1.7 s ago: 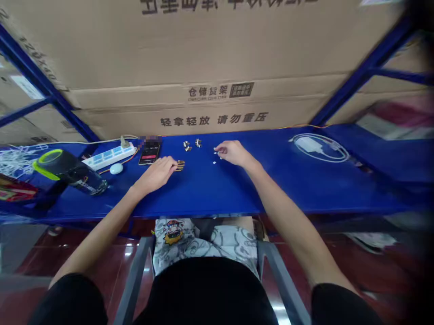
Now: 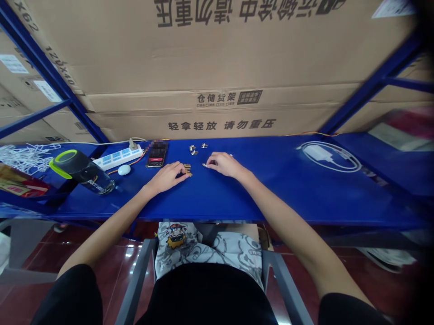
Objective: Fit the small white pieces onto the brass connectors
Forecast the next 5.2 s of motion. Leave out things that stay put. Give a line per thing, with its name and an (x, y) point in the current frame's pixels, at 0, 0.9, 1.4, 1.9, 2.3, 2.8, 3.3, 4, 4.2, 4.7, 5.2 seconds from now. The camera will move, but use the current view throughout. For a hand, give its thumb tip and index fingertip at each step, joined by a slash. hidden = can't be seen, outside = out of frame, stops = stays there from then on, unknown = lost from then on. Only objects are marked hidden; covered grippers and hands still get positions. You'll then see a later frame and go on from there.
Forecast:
left hand: (190, 175)/(183, 175) (188, 176)/(182, 175) (203, 162)/(203, 160) (204, 160)/(203, 163) (188, 176)/(187, 176) (187, 172)/(185, 172) (184, 151)/(185, 153) stops
right hand: (208, 165)/(207, 167) (206, 164)/(207, 166) (208, 161)/(207, 163) (203, 163)/(203, 163) (222, 158)/(219, 158) (206, 160)/(208, 161) (205, 149)/(206, 146) (207, 148)/(204, 148) (207, 149)/(205, 148) (206, 149)/(203, 148) (206, 151)/(205, 151)

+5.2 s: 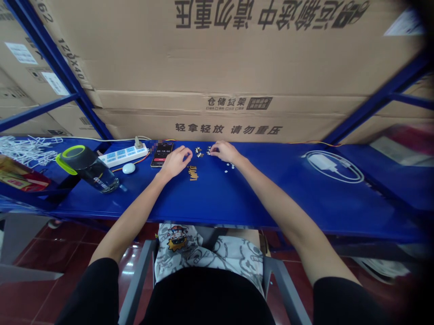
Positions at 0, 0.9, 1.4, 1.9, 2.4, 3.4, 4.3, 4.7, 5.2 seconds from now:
small brass connector with white ends: (209, 153) (208, 169) (207, 163) (207, 164) (206, 159) (202, 164) (200, 166) (198, 166) (201, 167)
left hand: (191, 155)/(192, 157) (206, 171)/(205, 170) (206, 164)/(205, 165) (205, 164)/(205, 166) (205, 159)/(203, 165) (200, 162)/(197, 166) (197, 158)/(196, 162) (191, 156)/(192, 159) (191, 157)/(192, 159)
right hand: (212, 153)/(210, 154) (212, 165)/(209, 168) (209, 164)/(209, 165) (208, 165)/(207, 165) (205, 161)/(205, 157) (229, 164)/(225, 162) (202, 165)/(202, 166) (201, 166)/(199, 167) (212, 152)/(209, 145)

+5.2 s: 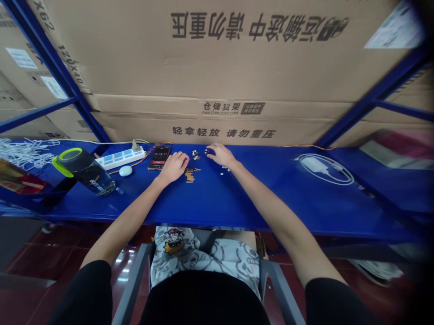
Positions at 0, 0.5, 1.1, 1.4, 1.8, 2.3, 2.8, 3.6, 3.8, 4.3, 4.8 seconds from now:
small brass connector with white ends: (206, 152) (207, 164) (205, 173) (204, 174) (204, 172) (205, 167) (203, 166) (203, 164) (201, 162) (202, 172) (198, 171)
left hand: (188, 160)/(188, 162) (192, 162)/(193, 163) (202, 174)/(201, 173) (202, 174)/(201, 173) (202, 173)/(201, 174) (203, 167)/(203, 169) (203, 168)/(201, 170) (202, 166)/(202, 169) (199, 163)/(198, 166) (201, 172)/(197, 173) (193, 161)/(191, 164)
right hand: (208, 155)/(206, 148) (211, 163)/(206, 164) (207, 174)/(202, 173) (207, 173)/(202, 173) (207, 173)/(202, 172) (205, 168)/(207, 164) (204, 170)/(203, 166) (203, 168)/(204, 165) (211, 163)/(213, 161) (209, 171)/(205, 166) (201, 174)/(199, 174)

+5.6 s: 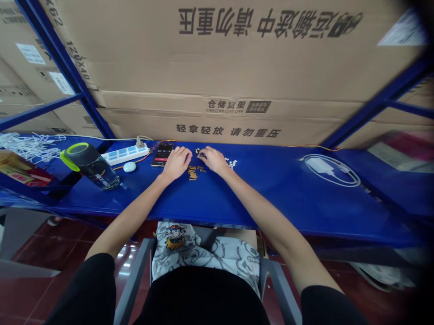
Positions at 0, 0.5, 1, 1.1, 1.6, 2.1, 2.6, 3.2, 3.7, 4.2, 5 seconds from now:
small brass connector with white ends: (199, 154) (198, 157) (214, 165) (215, 166) (211, 169) (207, 164) (205, 161) (207, 160) (205, 164) (206, 171) (204, 171)
left hand: (191, 155)/(191, 158) (193, 157)/(193, 159) (198, 161)/(198, 163) (201, 164)/(200, 165) (208, 171)/(209, 167) (205, 165)/(206, 164) (204, 162)/(203, 166) (206, 163)/(204, 166) (204, 163)/(203, 166) (204, 170)/(202, 172) (201, 181)/(197, 176)
right hand: (201, 158)/(199, 155) (200, 158)/(197, 158) (217, 165)/(214, 166) (219, 167)/(216, 167) (215, 168)/(213, 170) (209, 164)/(210, 165) (206, 165)/(206, 160) (207, 164)/(206, 159) (206, 164)/(206, 161) (230, 162)/(226, 162) (209, 174)/(207, 171)

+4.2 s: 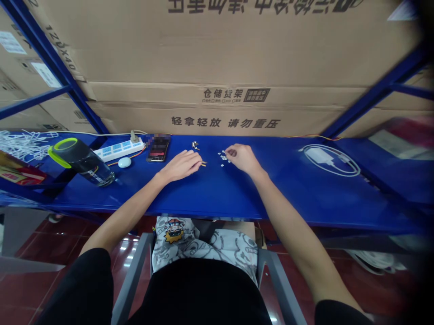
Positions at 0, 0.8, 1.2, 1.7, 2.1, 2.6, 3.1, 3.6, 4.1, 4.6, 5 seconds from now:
small brass connector with white ends: (197, 147) (197, 147) (197, 147) (197, 147) (194, 145) (197, 145) (193, 147) (206, 157) (201, 153) (209, 142) (208, 143)
left hand: (200, 163)/(199, 165) (198, 175)/(194, 170) (199, 168)/(195, 168) (190, 149)/(188, 152) (189, 147)/(187, 150) (189, 149)/(188, 152) (186, 149)/(187, 151) (194, 154)/(194, 156) (199, 155)/(199, 154) (208, 143)/(206, 150) (207, 145)/(206, 150)
right hand: (227, 154)/(224, 154) (206, 167)/(204, 164) (202, 167)/(199, 168) (198, 149)/(196, 144) (197, 147)/(195, 145) (200, 150)/(198, 146) (194, 149)/(192, 147) (209, 156)/(208, 157) (202, 153)/(202, 155) (210, 145)/(209, 143) (210, 143)/(208, 144)

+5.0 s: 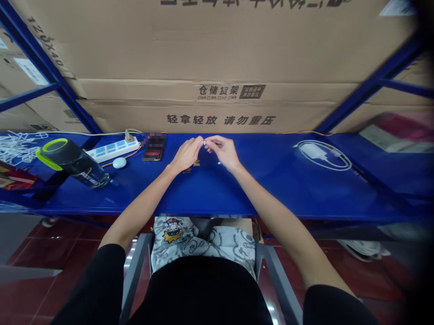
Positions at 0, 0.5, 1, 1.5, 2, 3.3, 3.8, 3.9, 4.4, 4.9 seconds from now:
small brass connector with white ends: (204, 142) (206, 140) (198, 141) (203, 148) (199, 155) (195, 160) stops
left hand: (203, 143)/(202, 148) (203, 142)/(205, 147) (195, 141)/(196, 146) (202, 150)/(202, 154) (197, 153)/(195, 158) (189, 146)/(187, 151) (183, 144)/(183, 147) stops
right hand: (206, 142)/(204, 142) (206, 145)/(206, 140) (210, 147)/(213, 144) (205, 149)/(206, 146) (218, 150)/(213, 150) (198, 162)/(196, 162) (192, 143)/(190, 141) (193, 143)/(191, 143) (196, 143)/(191, 139) (192, 144)/(189, 143)

